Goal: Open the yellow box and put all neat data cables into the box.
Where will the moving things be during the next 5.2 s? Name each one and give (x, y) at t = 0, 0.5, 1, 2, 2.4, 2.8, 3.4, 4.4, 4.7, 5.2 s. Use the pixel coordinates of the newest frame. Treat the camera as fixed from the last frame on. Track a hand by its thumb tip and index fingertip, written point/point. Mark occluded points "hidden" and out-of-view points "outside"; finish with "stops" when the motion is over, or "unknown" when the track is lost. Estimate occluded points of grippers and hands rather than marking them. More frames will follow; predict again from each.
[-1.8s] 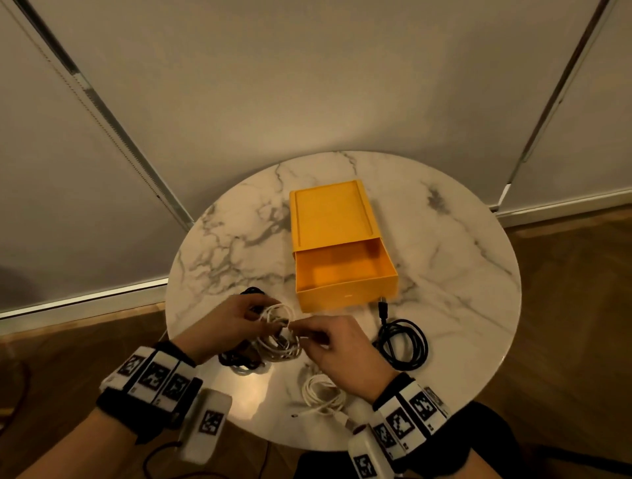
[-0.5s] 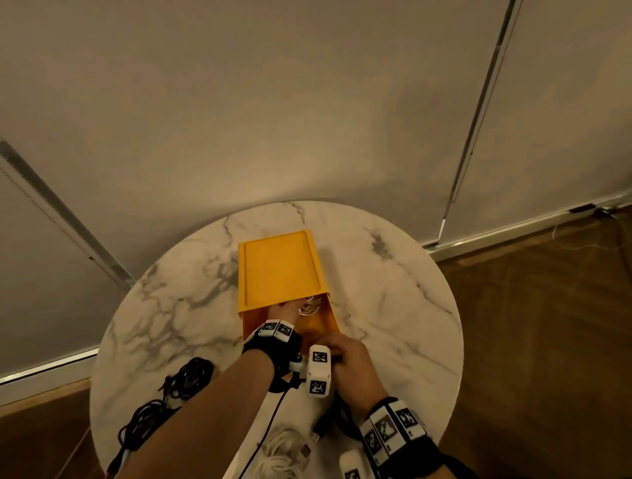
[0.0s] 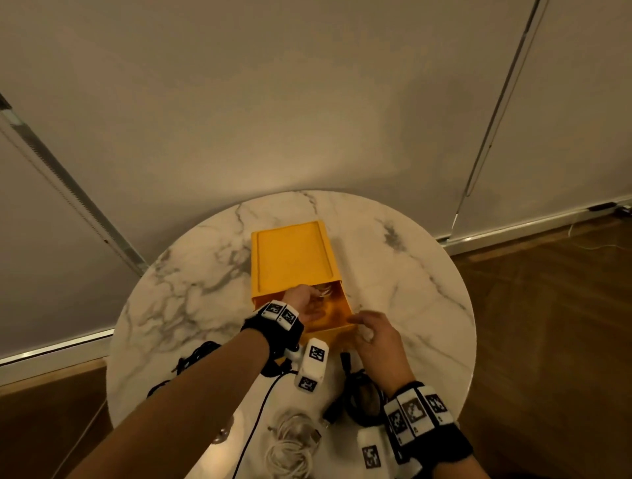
coiled white USB cable: (292, 445) (292, 445) (292, 445) (292, 445) (292, 445) (292, 445) (298, 445) (298, 311) (314, 316) (317, 320)
left hand: (319, 297)/(322, 297) (283, 292)/(284, 266) (283, 283)/(283, 265) (251, 300)/(259, 268) (255, 292)/(261, 267) (288, 423)/(291, 403) (301, 452)/(297, 420) (287, 296)/(282, 297) (309, 305)/(306, 303) (319, 306)/(309, 306)
right hand: (356, 334)/(347, 317) (334, 323)/(333, 313) (319, 338)/(322, 343) (321, 337)/(325, 342) (352, 330)/(349, 323) (354, 400)/(353, 381) (309, 452)/(328, 467) (318, 432)/(336, 469) stops

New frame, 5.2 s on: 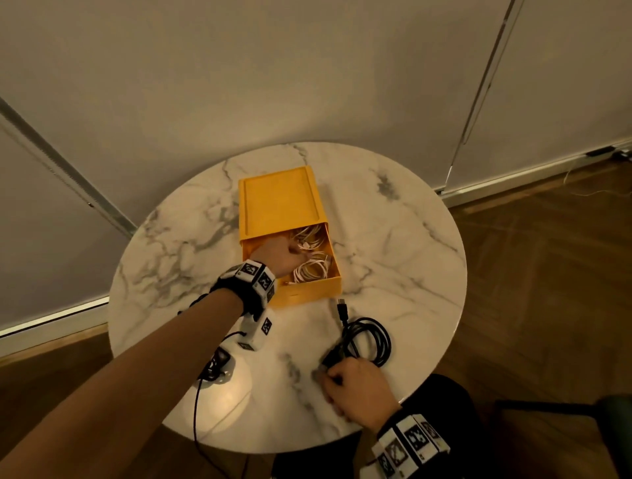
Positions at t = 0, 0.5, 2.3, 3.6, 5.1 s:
thick black coiled cable: (363, 341) (363, 341) (282, 249) (275, 241) (275, 241)
left hand: (313, 254)/(303, 256) (313, 286)/(319, 287) (277, 262)/(282, 266) (249, 341)/(263, 334) (198, 305)/(206, 303)
right hand: (314, 368)/(334, 397) (380, 350)/(382, 371) (369, 325)/(362, 331) (370, 324)/(362, 329) (366, 319)/(366, 331)

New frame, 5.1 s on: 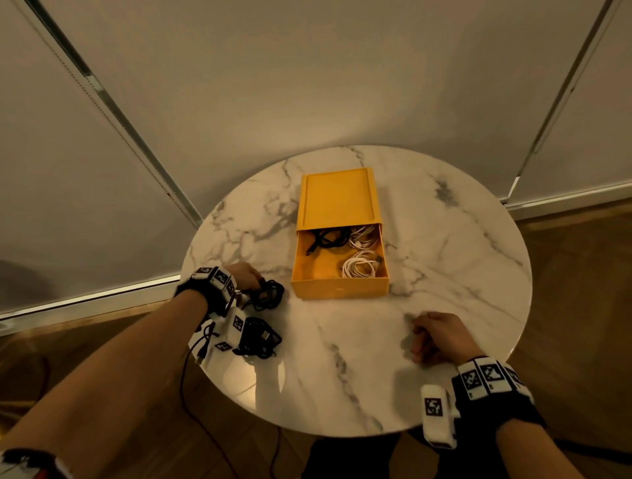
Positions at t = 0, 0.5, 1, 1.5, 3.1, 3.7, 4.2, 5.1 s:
small black coiled cable: (267, 294) (272, 290) (270, 273) (342, 304) (333, 249) (337, 243) stops
left hand: (257, 289)/(263, 288) (273, 293)/(271, 279) (266, 268)/(267, 271) (338, 298)/(340, 299) (332, 244)/(328, 248) (328, 232)/(332, 240) (330, 242)/(330, 240) (286, 261)/(294, 252)
right hand: (417, 322)/(416, 334) (415, 323)/(417, 334) (390, 315)/(389, 328) (351, 304)/(353, 312) (357, 254)/(351, 254) (360, 266)/(355, 275) (364, 266)/(359, 274) (383, 266)/(370, 269)

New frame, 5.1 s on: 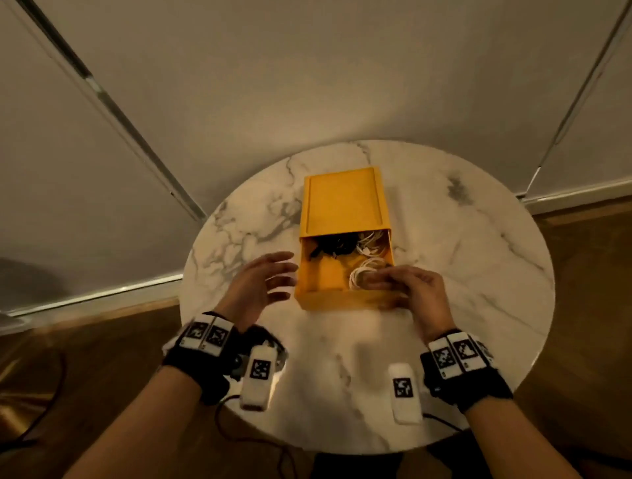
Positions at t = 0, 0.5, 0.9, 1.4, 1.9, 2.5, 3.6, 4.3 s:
thin black coiled cable: (223, 332) (223, 332) (228, 323) (231, 262) (340, 264) (334, 264) (340, 253) (327, 260)
left hand: (287, 266)/(295, 256) (202, 335)/(200, 322) (231, 331)/(228, 323) (229, 264)/(227, 257) (344, 264)/(337, 260) (329, 262)/(319, 263) (340, 250)/(337, 246) (258, 348)/(254, 323)
right hand: (391, 272)/(376, 275) (407, 341)/(399, 351) stops

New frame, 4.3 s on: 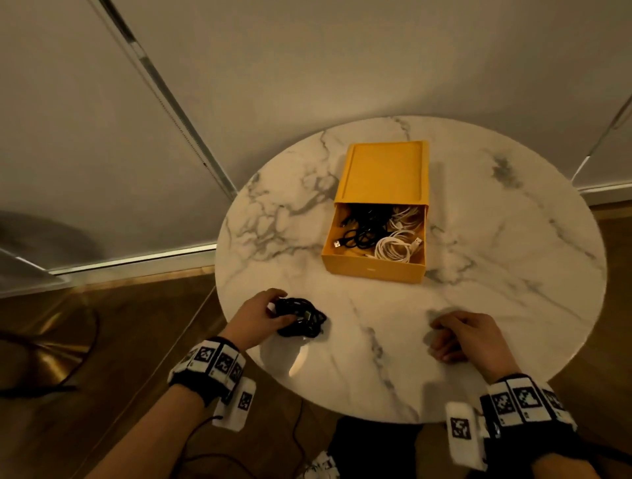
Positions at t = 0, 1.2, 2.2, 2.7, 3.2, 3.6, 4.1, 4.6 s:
yellow drawer box: (380, 207) (380, 207) (380, 207) (380, 202) (381, 205) (380, 200) (378, 189) (378, 184)
bulky black cable bundle: (299, 317) (365, 218) (373, 216) (394, 177) stops
left hand: (292, 316)/(287, 293) (346, 213)/(350, 209) (362, 263)/(363, 228) (366, 195)/(365, 173) (362, 214)/(360, 190) (363, 264)/(365, 204) (365, 245)/(367, 201) (362, 236)/(362, 201)
right hand: (441, 320)/(433, 330) (442, 319)/(434, 330) (370, 272)/(368, 232) (377, 275)/(382, 212) (393, 265)/(386, 198) (393, 260)/(387, 199) (393, 243)/(388, 202) (391, 228)/(384, 200)

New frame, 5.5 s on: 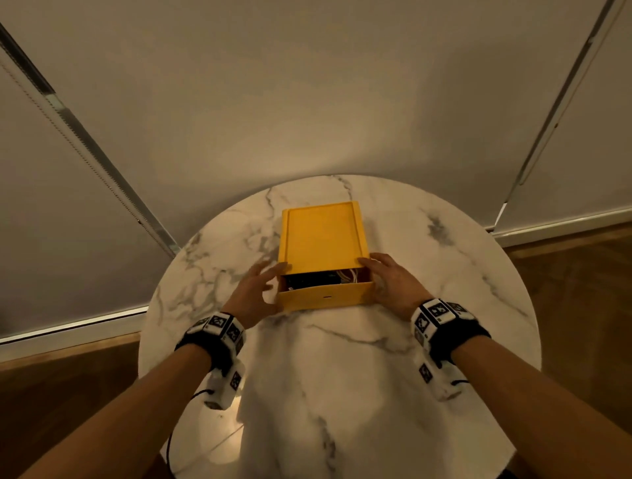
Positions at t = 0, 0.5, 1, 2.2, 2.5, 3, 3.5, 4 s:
yellow drawer box: (324, 255) (323, 251) (321, 247) (322, 241) stops
left hand: (282, 308)/(289, 265) (282, 302)/(289, 272) (284, 295)/(290, 270) (298, 267)/(294, 263) (322, 263)/(320, 249) (318, 261)/(316, 249) stops
right hand: (368, 295)/(361, 257) (368, 288)/(361, 261) (368, 277)/(363, 259) (349, 261)/(362, 259) (334, 262)/(342, 251) (336, 267)/(343, 255) stops

